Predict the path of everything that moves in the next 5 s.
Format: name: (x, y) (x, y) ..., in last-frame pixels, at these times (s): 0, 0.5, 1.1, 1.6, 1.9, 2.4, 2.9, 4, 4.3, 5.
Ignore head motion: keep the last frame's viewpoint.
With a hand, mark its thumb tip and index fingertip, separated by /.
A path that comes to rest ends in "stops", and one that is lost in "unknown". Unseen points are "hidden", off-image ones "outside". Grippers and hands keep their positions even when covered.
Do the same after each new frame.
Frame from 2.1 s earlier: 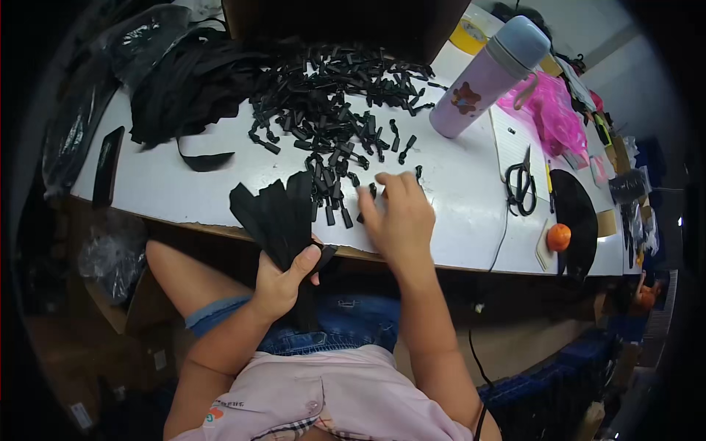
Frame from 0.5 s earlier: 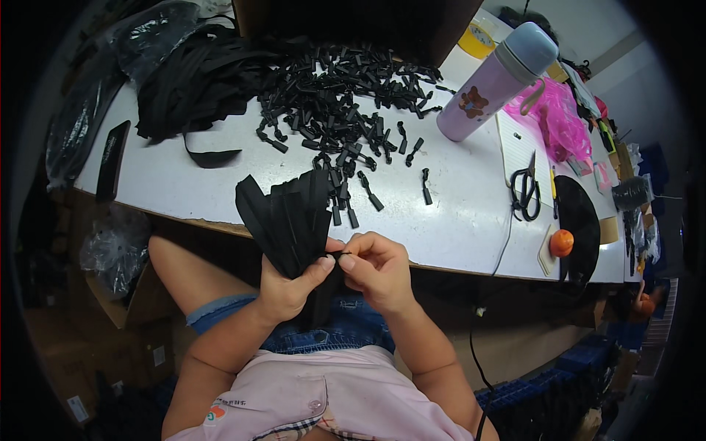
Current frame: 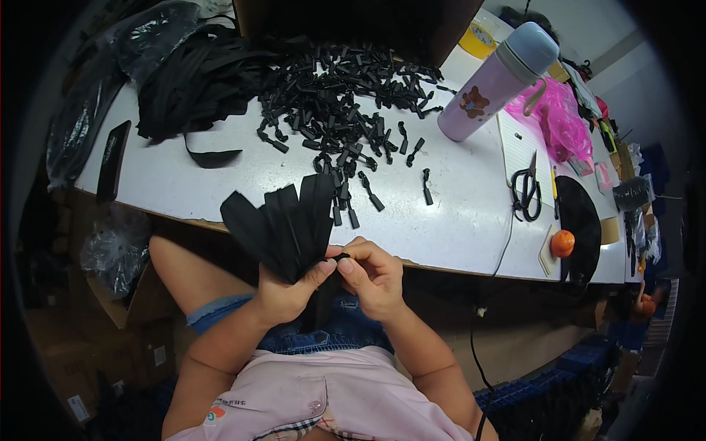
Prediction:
bundle of black zipper tapes: (290, 238) (280, 222) (280, 242) (279, 276) (284, 222) (289, 225) (300, 224) (290, 230) (284, 233) (277, 228)
black zipper slider: (372, 193) (372, 193) (372, 193) (372, 193) (362, 178) (334, 234) (339, 243) hidden hidden hidden
left hand: (331, 265)/(330, 249) (314, 246)/(319, 244) (324, 267)/(320, 253) (326, 267)/(324, 256) (318, 245)/(320, 238) (334, 251)/(331, 242) (337, 256)/(335, 249) (329, 263)/(332, 247) (326, 259)/(330, 240) (319, 253)/(322, 250)
right hand: (341, 265)/(337, 261) (328, 291)/(331, 277) (337, 264)/(337, 260) (336, 252)/(330, 257) (361, 178)/(366, 170) (352, 251)/(345, 242) (359, 253)/(350, 246) (343, 265)/(347, 264) (336, 263)/(337, 259) (327, 293)/(328, 278)

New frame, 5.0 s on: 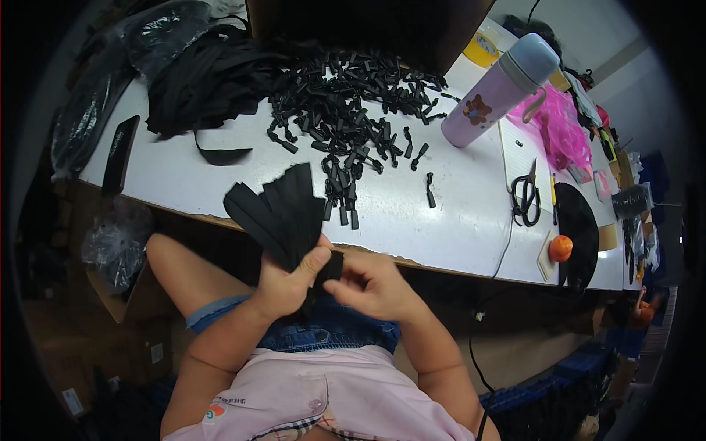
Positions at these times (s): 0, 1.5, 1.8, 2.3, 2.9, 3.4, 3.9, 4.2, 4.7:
bundle of black zipper tapes: (285, 225) (292, 223) (298, 226) (286, 228) (289, 228) (295, 225) (299, 228) (296, 231) (302, 242)
black zipper slider: (372, 163) (369, 179) (336, 235) (333, 230) hidden hidden hidden hidden hidden
left hand: (325, 250)/(328, 248) (323, 248)/(328, 239) (333, 249)/(334, 235) (332, 253)/(331, 238) (328, 253)/(331, 238) (332, 255)/(337, 239) (334, 261)/(339, 242) (340, 270)/(341, 248) (339, 274)/(339, 253)
right hand: (332, 290)/(333, 275) (382, 206)/(383, 196) (350, 248)/(351, 233) (345, 254)/(344, 244) (346, 254)/(345, 253) (344, 253)/(343, 253) (347, 258)/(343, 265) (346, 263)/(347, 262) (345, 271)/(350, 259)

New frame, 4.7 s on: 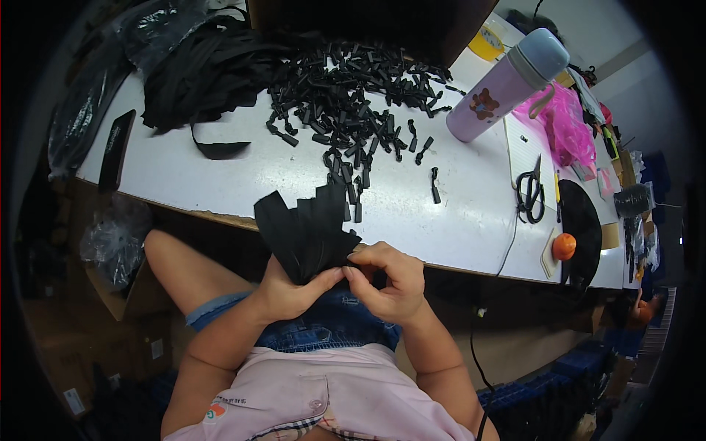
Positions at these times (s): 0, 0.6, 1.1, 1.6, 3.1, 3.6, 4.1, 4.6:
bundle of black zipper tapes: (304, 239) (302, 236) (283, 253) (292, 221) (257, 214) (275, 202) (318, 221) (328, 229)
handful of black zipper sliders: hidden hidden hidden hidden (400, 33) (375, 77) (368, 112) (368, 112)
left hand: (343, 272)/(342, 251) (341, 271)/(341, 254) (339, 281)/(336, 275) (323, 248)/(327, 250) (279, 232)/(298, 238) (296, 222)/(311, 233) (335, 246)/(343, 259) (348, 265)/(352, 271)
right hand: (349, 270)/(354, 258) (349, 269)/(355, 257) (344, 284)/(347, 272) (349, 157)/(367, 104) (381, 32)/(395, 10) (371, 91)/(374, 59) (380, 176)/(386, 158) (349, 247)/(348, 222)

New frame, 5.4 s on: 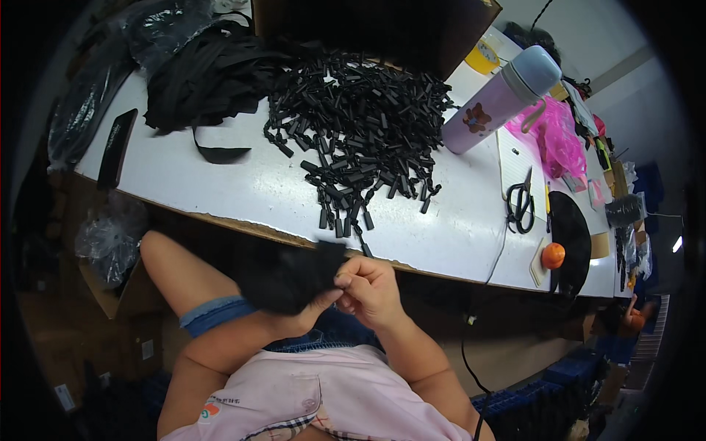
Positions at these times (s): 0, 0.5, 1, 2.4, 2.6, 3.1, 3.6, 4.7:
bundle of black zipper tapes: (289, 280) (302, 237) (297, 237) (287, 232) (291, 237) (288, 237) (285, 238) (279, 239)
black zipper slider: (363, 243) (350, 217) (340, 260) hidden hidden hidden hidden hidden
left hand: (340, 293)/(337, 279) (332, 264)/(337, 257) (334, 263)/(334, 257) (328, 263)/(329, 247) (332, 270)/(333, 252) (328, 266)/(332, 249) (327, 265)/(328, 260) (320, 264)/(324, 254)
right hand: (343, 279)/(339, 281) (358, 222)/(361, 212) (352, 266)/(349, 257) (342, 261)/(345, 258) (346, 267)/(348, 266) (342, 267)/(340, 266) (333, 275)/(338, 267) (340, 249)/(339, 245)

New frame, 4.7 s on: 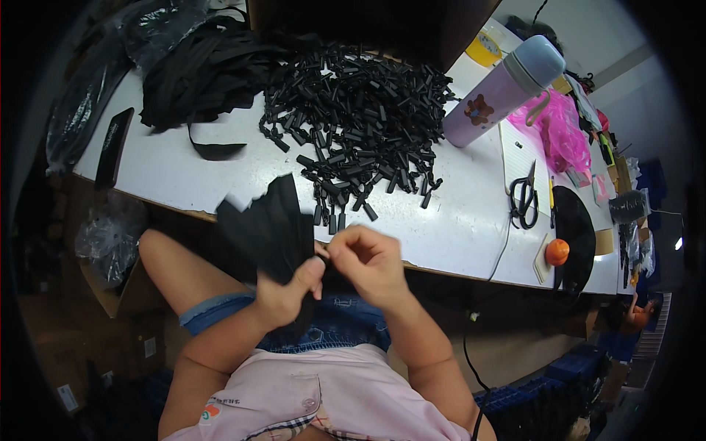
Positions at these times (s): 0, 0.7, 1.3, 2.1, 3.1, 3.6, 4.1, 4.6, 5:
bundle of black zipper tapes: (276, 236) (289, 225) (294, 225) (280, 227) (288, 231) (287, 230) (304, 224) (282, 256) (292, 226)
black zipper slider: hidden (393, 185) (337, 240) hidden hidden hidden hidden hidden hidden
left hand: (317, 261)/(322, 251) (326, 250)/(326, 241) (332, 252)/(330, 243) (326, 252)/(324, 231) (327, 259)/(333, 244) (327, 258)/(329, 251) (331, 264)/(334, 246) (334, 268)/(332, 262) (315, 241)/(323, 237)
right hand: (338, 246)/(337, 241) (398, 184)/(405, 176) (351, 254)/(348, 245) (339, 256)/(343, 245) (341, 262)/(340, 261) (337, 268)/(341, 257) (330, 260)/(326, 246) (340, 264)/(336, 263) (383, 202)/(384, 196)

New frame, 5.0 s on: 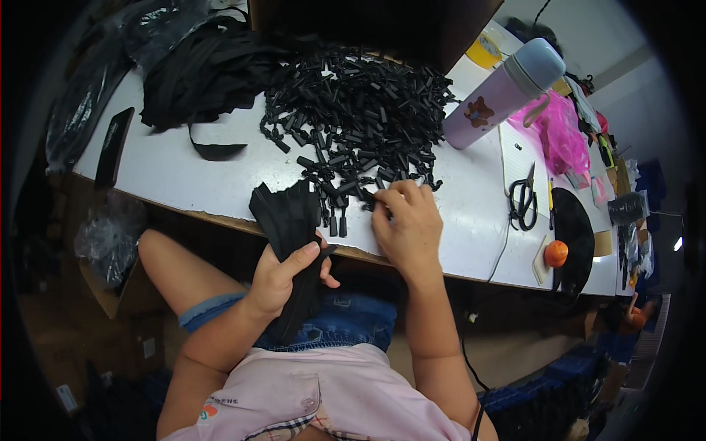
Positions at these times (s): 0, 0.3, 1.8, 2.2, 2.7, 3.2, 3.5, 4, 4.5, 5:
bundle of black zipper tapes: (291, 227) (290, 222) (282, 229) (288, 230) (290, 230) (285, 218) (307, 224) (298, 240) (296, 230) (304, 228)
black zipper slider: (370, 201) hidden (337, 253) hidden hidden hidden hidden hidden hidden hidden
black zipper slider: hidden hidden (400, 211) (400, 211) (400, 211) (400, 211) (400, 211) (400, 211) (400, 211) (352, 234)
left hand: (314, 243)/(322, 239) (317, 247)/(324, 243) (328, 257)/(329, 239) (330, 259)/(336, 244) (331, 264)/(337, 249) (316, 241)/(325, 236) (319, 265)/(337, 239) (338, 278)/(336, 255) (331, 256)/(337, 247) (336, 255)/(339, 245)
right hand: (382, 204)/(384, 197) (398, 205)/(401, 196) (341, 258)/(344, 252) (343, 260)/(343, 257) (343, 265)/(340, 265) (324, 280)/(330, 265) (318, 277)/(317, 262) (344, 265)/(341, 263) (364, 227)/(375, 224) (366, 249)/(365, 242)

